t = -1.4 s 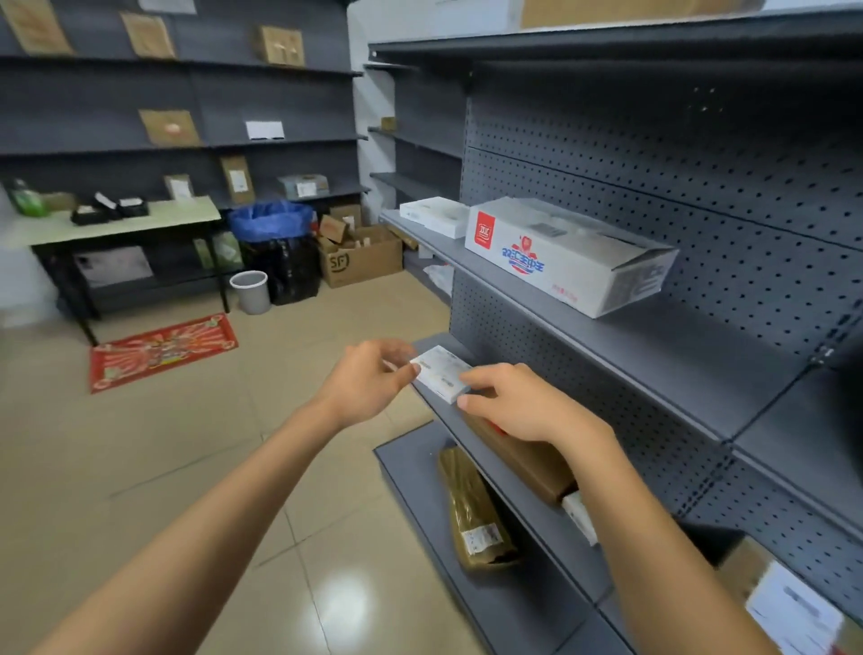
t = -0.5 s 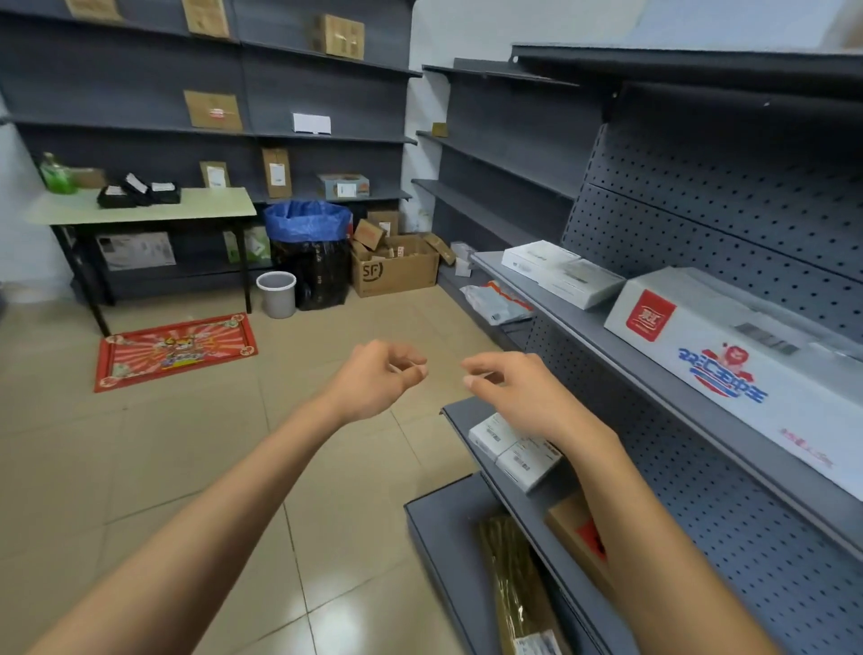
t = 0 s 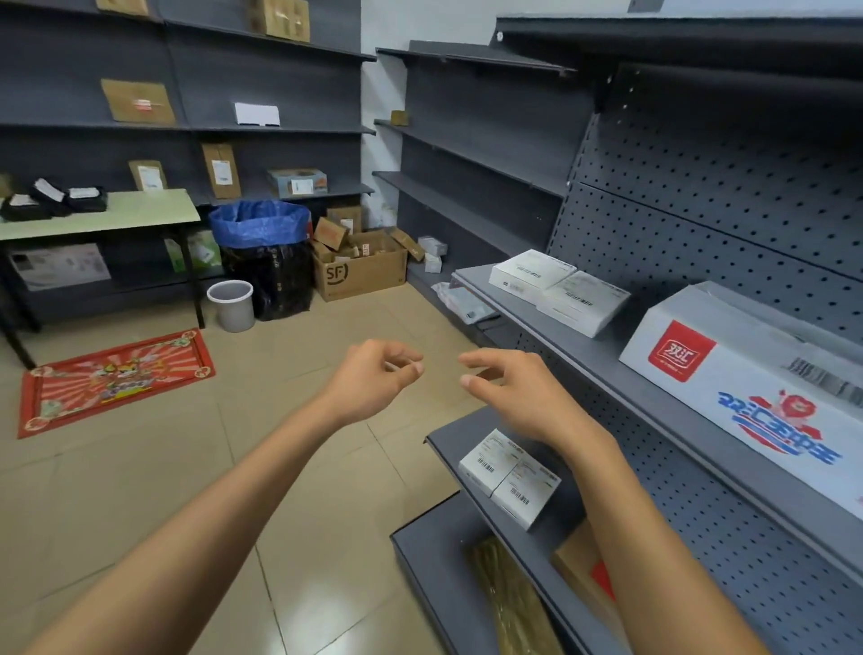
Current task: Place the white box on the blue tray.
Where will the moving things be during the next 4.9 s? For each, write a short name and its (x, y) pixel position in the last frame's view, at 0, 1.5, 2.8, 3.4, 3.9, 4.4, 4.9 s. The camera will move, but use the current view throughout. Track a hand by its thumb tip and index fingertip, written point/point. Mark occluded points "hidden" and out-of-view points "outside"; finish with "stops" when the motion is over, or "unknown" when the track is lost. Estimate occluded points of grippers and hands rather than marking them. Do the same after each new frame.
small white labeled box: (533, 274) (519, 259) outside hidden hidden hidden hidden
small white labeled box: (583, 303) (562, 283) outside hidden hidden hidden hidden
left hand: (423, 364)/(422, 359) (516, 288)/(530, 264) outside unknown
right hand: (461, 377)/(456, 357) (545, 309)/(566, 284) outside unknown

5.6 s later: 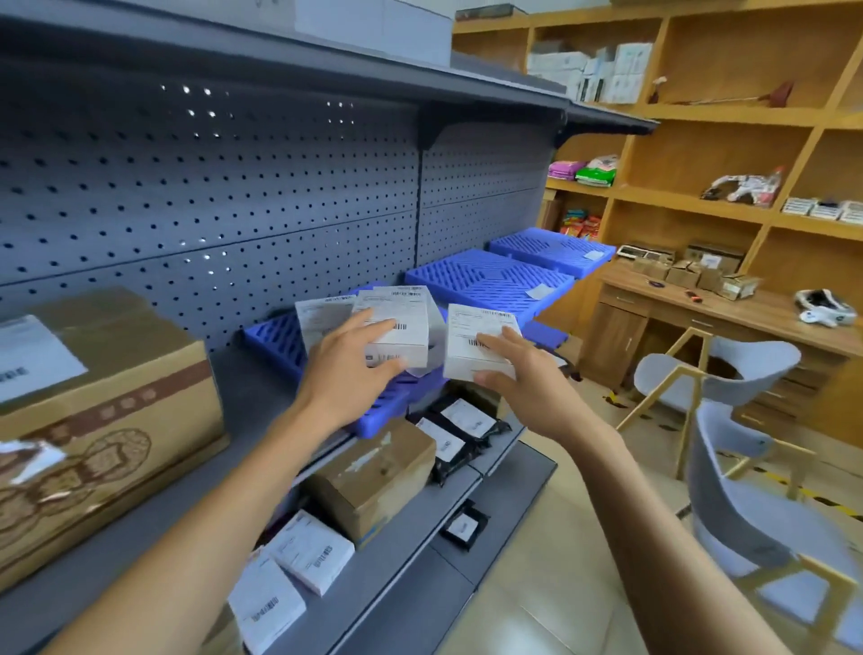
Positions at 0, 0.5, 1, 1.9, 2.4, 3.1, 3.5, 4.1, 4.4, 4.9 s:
small white labeled box: (394, 324) (363, 300) (379, 305) (361, 351) hidden hidden hidden hidden hidden hidden
small white labeled box: (480, 342) (425, 302) (426, 297) (444, 336) hidden hidden hidden hidden hidden hidden
left hand: (403, 360)/(392, 320) (367, 336)/(347, 303) (358, 347)/(313, 293) outside/(124, 621) unknown
right hand: (477, 371)/(479, 332) (420, 335)/(413, 300) (409, 327)/(402, 291) (249, 525)/(213, 472) unknown

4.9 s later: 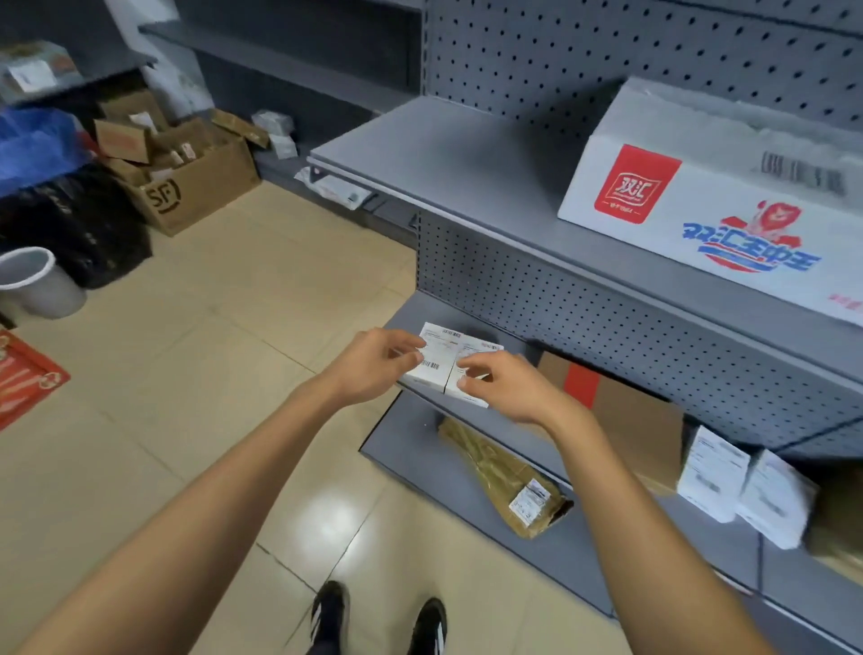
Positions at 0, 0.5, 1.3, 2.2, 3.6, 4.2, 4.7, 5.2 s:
small white labeled box: (436, 354) (436, 354) (434, 356) (434, 345) outside outside hidden hidden
small white labeled box: (473, 369) (473, 369) (473, 368) (490, 366) outside hidden hidden hidden
left hand: (415, 357)/(421, 347) (422, 370)/(427, 351) (434, 387)/(431, 347) (437, 376)/(437, 346) outside outside unknown
right hand: (459, 383)/(457, 366) (467, 390)/(469, 375) (460, 400)/(476, 366) (479, 392)/(488, 362) outside outside unknown

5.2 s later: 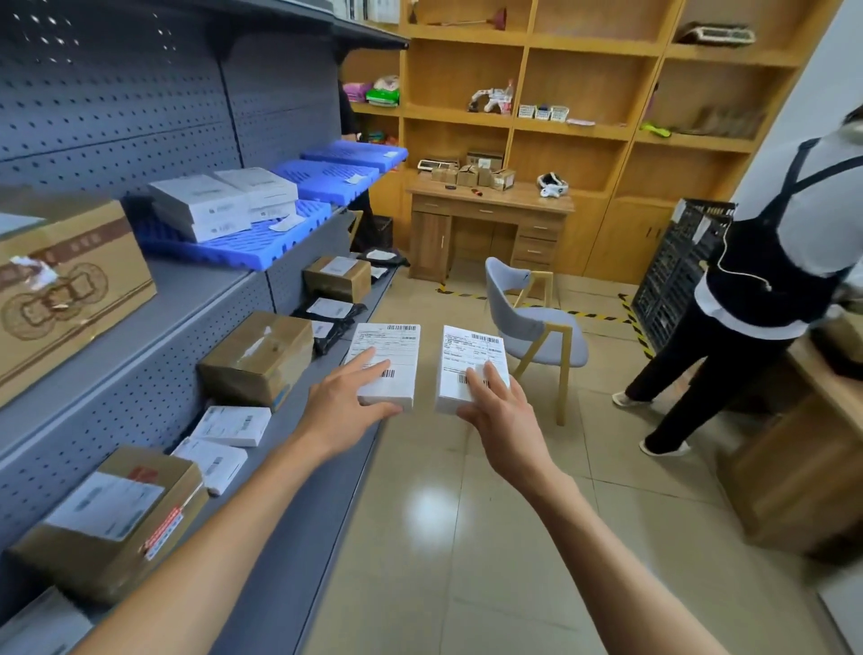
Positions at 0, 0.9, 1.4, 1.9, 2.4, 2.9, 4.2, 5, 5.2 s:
small white labeled box: (383, 363) (405, 235) (333, 177) (234, 157) (224, 157) (250, 148) (305, 173) hidden hidden
small white labeled box: (473, 369) (484, 248) (402, 200) (304, 159) (274, 145) (284, 147) (348, 166) hidden hidden
left hand: (399, 405)/(388, 358) (419, 270)/(399, 237) (354, 213)/(331, 178) (258, 192)/(226, 165) (231, 191)/(196, 167) (228, 193)/(189, 163) (278, 524)/(209, 529) outside outside
right hand: (463, 404)/(469, 373) (481, 277)/(478, 257) (405, 230)/(400, 210) (308, 193)/(302, 172) (265, 182)/(256, 163) (273, 185)/(263, 165) (299, 391)/(263, 379) (105, 541)/(66, 559) (79, 556)/(37, 574)

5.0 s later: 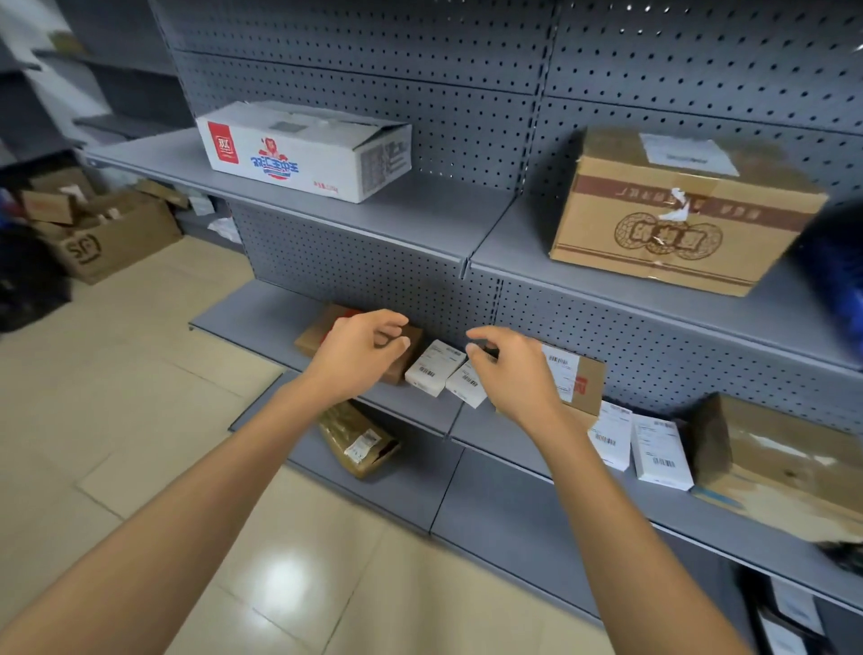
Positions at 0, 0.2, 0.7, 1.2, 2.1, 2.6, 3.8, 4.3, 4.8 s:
small white labeled box: (434, 367) (434, 367) (434, 367) (434, 367) (434, 367) (437, 366) (425, 344) (459, 344) (544, 384)
small white labeled box: (468, 382) (468, 382) (468, 382) (468, 382) (468, 382) (473, 374) (465, 355) (524, 375) (627, 451)
left hand: (405, 337)/(406, 320) (414, 329)/(413, 312) (411, 315)/(417, 295) (404, 335)/(411, 315) (417, 383)/(423, 362) (430, 390)/(438, 364) (423, 366)/(431, 346) (453, 367)/(468, 345) (530, 412)/(555, 389)
right hand: (474, 344)/(467, 332) (471, 339)/(465, 326) (459, 330)/(461, 321) (450, 360)/(457, 348) (456, 394)/(465, 375) (461, 398)/(470, 377) (459, 379)/(459, 349) (512, 400)/(520, 366) (601, 480)/(622, 451)

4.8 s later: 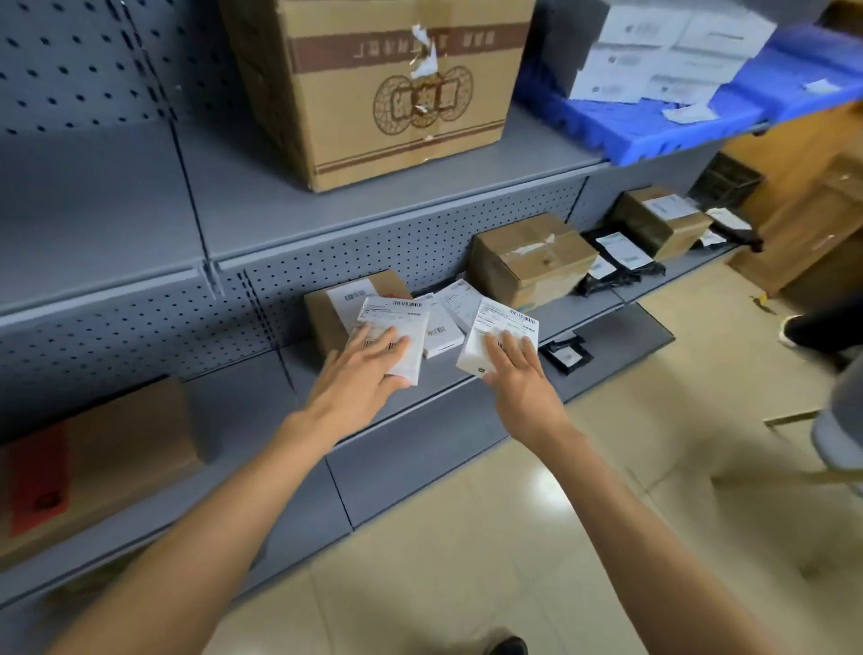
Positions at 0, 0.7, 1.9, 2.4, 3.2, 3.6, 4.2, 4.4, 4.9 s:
small white labeled box: (391, 338) (634, 302) outside outside outside outside outside stops
small white labeled box: (498, 338) (750, 336) outside outside outside outside outside stops
left hand: (405, 375)/(404, 333) (644, 343)/(646, 301) outside outside outside outside (644, 63)/(631, 18) (635, 114)/(625, 90) (593, 320)/(558, 303)
right hand: (498, 378)/(491, 339) (731, 378)/(736, 332) outside outside (710, 3)/outside outside (707, 75)/(689, 51) (692, 137)/(667, 114) (650, 315)/(614, 295)

